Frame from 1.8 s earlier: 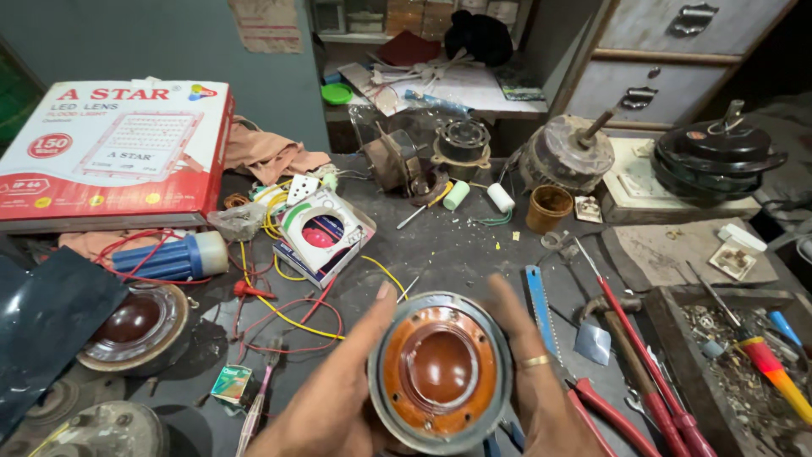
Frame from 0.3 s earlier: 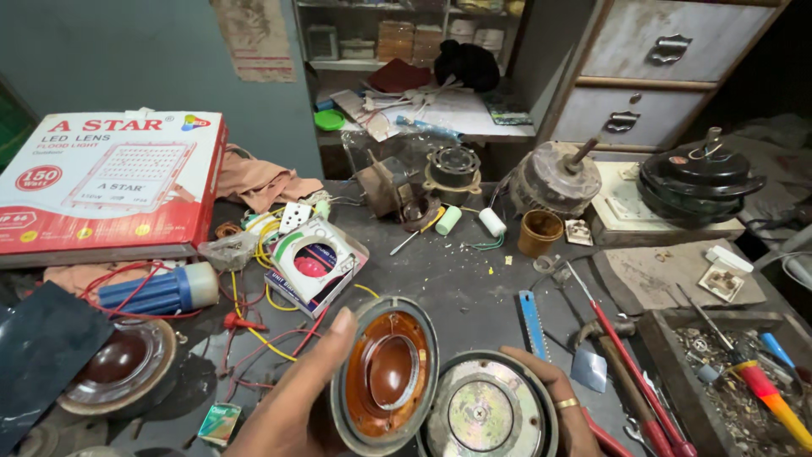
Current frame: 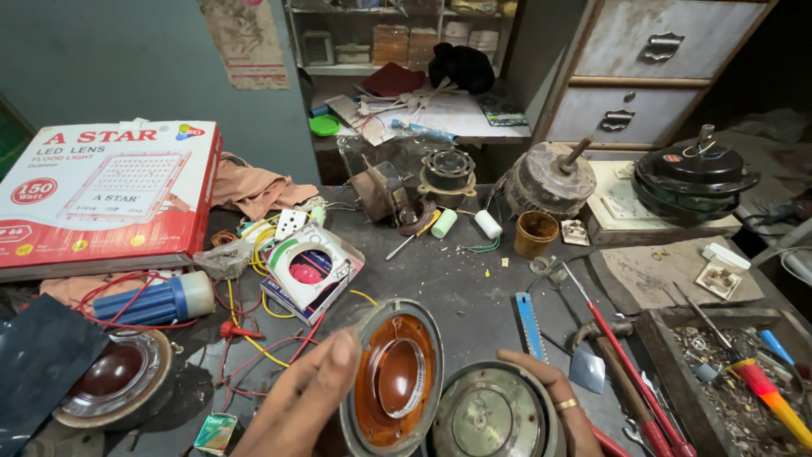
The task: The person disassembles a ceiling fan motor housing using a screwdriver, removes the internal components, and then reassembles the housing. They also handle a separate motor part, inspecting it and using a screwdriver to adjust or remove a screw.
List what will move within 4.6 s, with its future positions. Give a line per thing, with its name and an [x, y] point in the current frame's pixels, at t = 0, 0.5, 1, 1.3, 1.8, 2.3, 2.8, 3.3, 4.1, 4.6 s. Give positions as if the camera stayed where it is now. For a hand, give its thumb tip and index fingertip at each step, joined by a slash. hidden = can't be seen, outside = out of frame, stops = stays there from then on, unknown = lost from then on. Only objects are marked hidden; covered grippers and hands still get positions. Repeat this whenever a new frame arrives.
grey metal cover with orange diaphragm: [391, 378] [415, 385] [435, 397] [446, 405] [455, 403] [474, 409] [470, 406] [472, 403] [481, 406] [465, 408]
grey bowl-shaped magnet housing: [492, 418] [493, 412] [514, 409] [517, 414] [523, 413] [537, 412] [543, 411] [543, 411] [544, 417] [531, 420]
left hand: [353, 393]/[356, 334] [406, 386]/[415, 344] [431, 439]/[438, 355] [430, 440]/[447, 370] [440, 444]/[451, 366] [462, 441]/[471, 378] [465, 432]/[463, 365] [459, 421]/[462, 363] [447, 426]/[469, 383] [443, 435]/[458, 377]
right hand: [519, 436]/[511, 356] [530, 422]/[510, 351] [537, 431]/[513, 352] [534, 435]/[514, 357] [522, 431]/[517, 353] [519, 416]/[527, 363] [522, 417]/[530, 363] [523, 415]/[527, 361] [523, 405]/[524, 354] [523, 418]/[526, 355]

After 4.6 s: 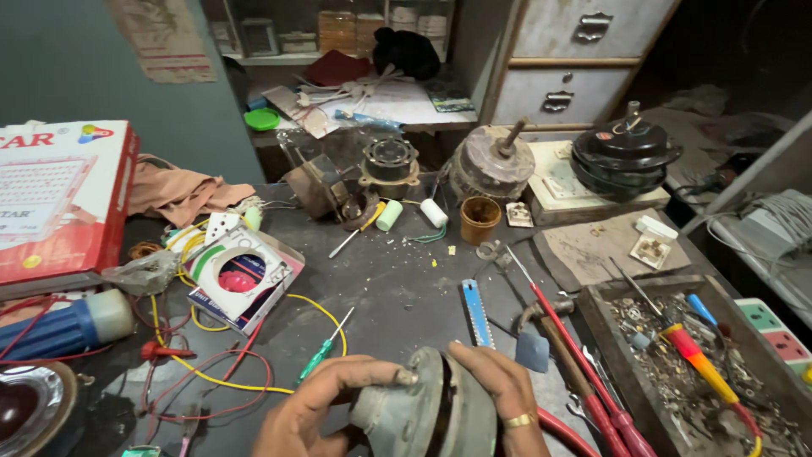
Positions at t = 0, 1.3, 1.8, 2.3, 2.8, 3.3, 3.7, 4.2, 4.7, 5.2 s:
grey metal cover with orange diaphragm: [400, 409] [403, 406] [399, 404] [401, 400] [403, 403] [410, 405] [444, 397] [524, 385] [452, 390] [424, 409]
grey bowl-shaped magnet housing: [467, 413] [468, 407] [463, 407] [459, 402] [462, 405] [472, 406] [514, 406] hidden hidden hidden
left hand: [377, 440]/[392, 377] [385, 438]/[397, 381] [375, 433]/[392, 383] [364, 427]/[391, 379] [375, 434]/[395, 382] [373, 429]/[404, 384] [429, 437]/[449, 398] [449, 402]/[434, 344] [410, 399]/[411, 345] [390, 422]/[375, 352]
right hand: [458, 412]/[461, 345] [448, 419]/[459, 348] [444, 419]/[459, 345] [447, 411]/[458, 340] [448, 410]/[459, 341] [463, 391]/[467, 339] [494, 392]/[496, 355] [548, 383]/[539, 360] [499, 379]/[488, 352] [458, 401]/[461, 354]

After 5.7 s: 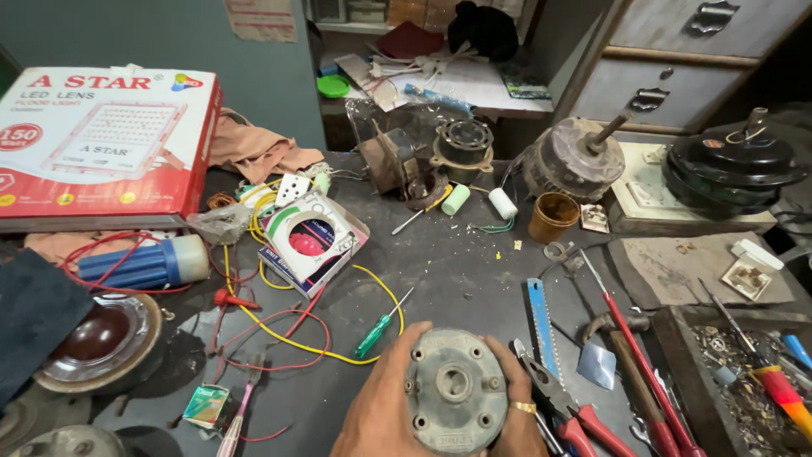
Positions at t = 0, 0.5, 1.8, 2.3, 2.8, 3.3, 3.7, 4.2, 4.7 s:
grey metal cover with orange diaphragm: [455, 390] [447, 391] [436, 374] [445, 375] [448, 377] [447, 382] [446, 378] [448, 381] [449, 384]
left hand: [466, 448]/[422, 319] [432, 406]/[414, 324] [385, 377]/[412, 312] [399, 386]/[422, 311] [399, 384]/[424, 315] [408, 396]/[422, 318] [401, 388]/[422, 313] [409, 389]/[428, 317] [408, 388]/[426, 318]
right hand: [451, 425]/[497, 343] [457, 417]/[485, 350] [498, 359]/[487, 346] [494, 353]/[478, 360] [484, 382]/[489, 352] [491, 406]/[501, 344] [492, 404]/[501, 346] [488, 404]/[499, 343] [496, 408]/[500, 349]

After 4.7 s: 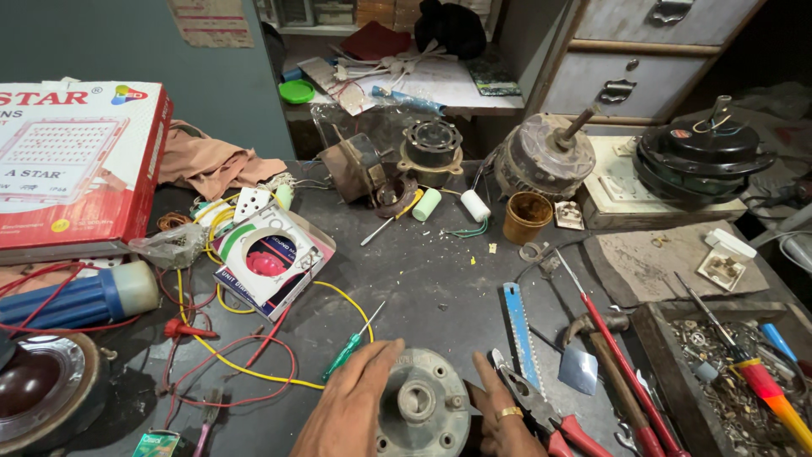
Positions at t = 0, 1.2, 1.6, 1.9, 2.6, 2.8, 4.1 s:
left hand: [376, 413]/[393, 334] [385, 417]/[399, 345] [388, 409]/[394, 340] [367, 400]/[380, 329] [364, 401]/[371, 322] [371, 399]/[379, 328] [361, 402]/[378, 330]
right hand: [475, 423]/[477, 357] [463, 428]/[467, 378] [466, 426]/[467, 379] [464, 416]/[469, 376] [461, 424]/[466, 376] [458, 423]/[467, 374] [480, 422]/[464, 377]

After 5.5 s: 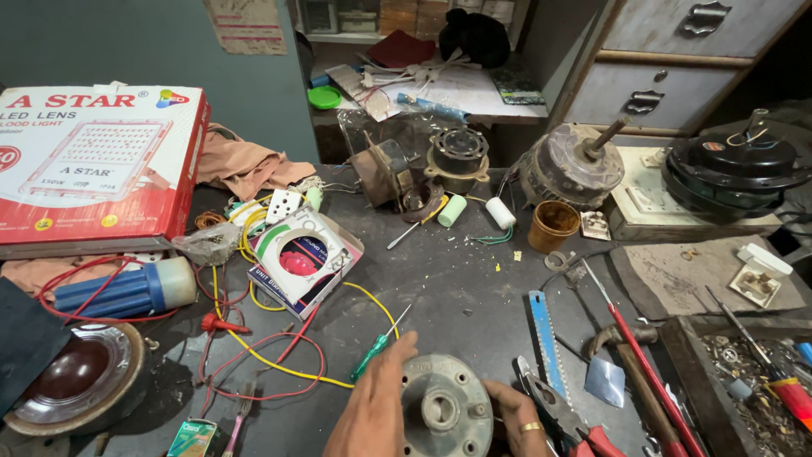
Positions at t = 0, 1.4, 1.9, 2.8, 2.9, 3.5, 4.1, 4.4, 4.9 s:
grey metal cover with orange diaphragm: [441, 410] [438, 407] [378, 370] [312, 373] [311, 378] [316, 395] [323, 398] [320, 401] [316, 407]
grey bowl-shaped magnet housing: [497, 434] [492, 437] [442, 411] [430, 411] stops
left hand: [392, 403]/[405, 330] [384, 407]/[399, 326] [407, 424]/[325, 301] [347, 413]/[242, 313] [347, 414]/[242, 318] [348, 426]/[267, 332] [348, 432]/[273, 334] [346, 435]/[274, 335] [324, 432]/[279, 351]
right hand: [489, 430]/[488, 388] [498, 420]/[480, 383] [490, 427]/[480, 386] [469, 441]/[477, 380] [469, 440]/[475, 377] [516, 399]/[493, 377] [481, 429]/[492, 385] [504, 432]/[496, 385] [495, 436]/[488, 389]

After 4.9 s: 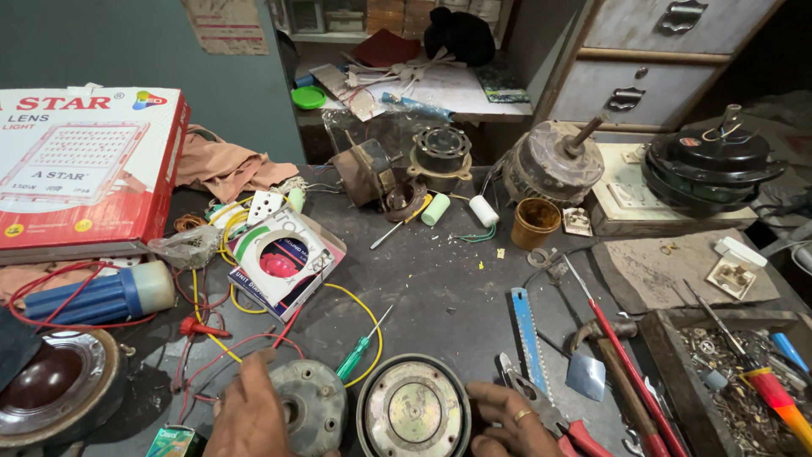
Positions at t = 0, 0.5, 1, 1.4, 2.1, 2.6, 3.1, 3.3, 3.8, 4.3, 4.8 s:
grey metal cover with orange diaphragm: [299, 409] [273, 432] stops
grey bowl-shaped magnet housing: [412, 410] [423, 407] [406, 388] [351, 369] [348, 382] [348, 383] [341, 385] [339, 388] [359, 388] [361, 392] [366, 398]
long red screwdriver: [622, 352] [622, 352] [618, 351] [570, 361] [538, 407] [541, 403] [571, 370] [564, 373] stops
yellow-handled screwdriver: hidden [543, 456] [543, 456] [543, 456] [543, 456] [543, 456] [543, 456] [543, 456] outside [567, 430] [520, 453]
left hand: [309, 434]/[263, 353] [431, 419]/[410, 327] [451, 403]/[396, 322] [310, 322]/[352, 312] [315, 329]/[367, 316] [313, 330]/[367, 316] [308, 333]/[351, 321] [308, 331]/[355, 322] [319, 327]/[372, 326] [323, 334]/[380, 331] [335, 339]/[385, 334]
right hand: [479, 432]/[473, 386] [577, 378]/[589, 371] [624, 383]/[635, 355] [621, 383]/[616, 385] [585, 428]/[571, 420] [592, 417]/[590, 407] [581, 393]/[596, 386] [589, 408]/[599, 387] [583, 428]/[595, 425] [614, 415]/[587, 425] outside/[528, 439]

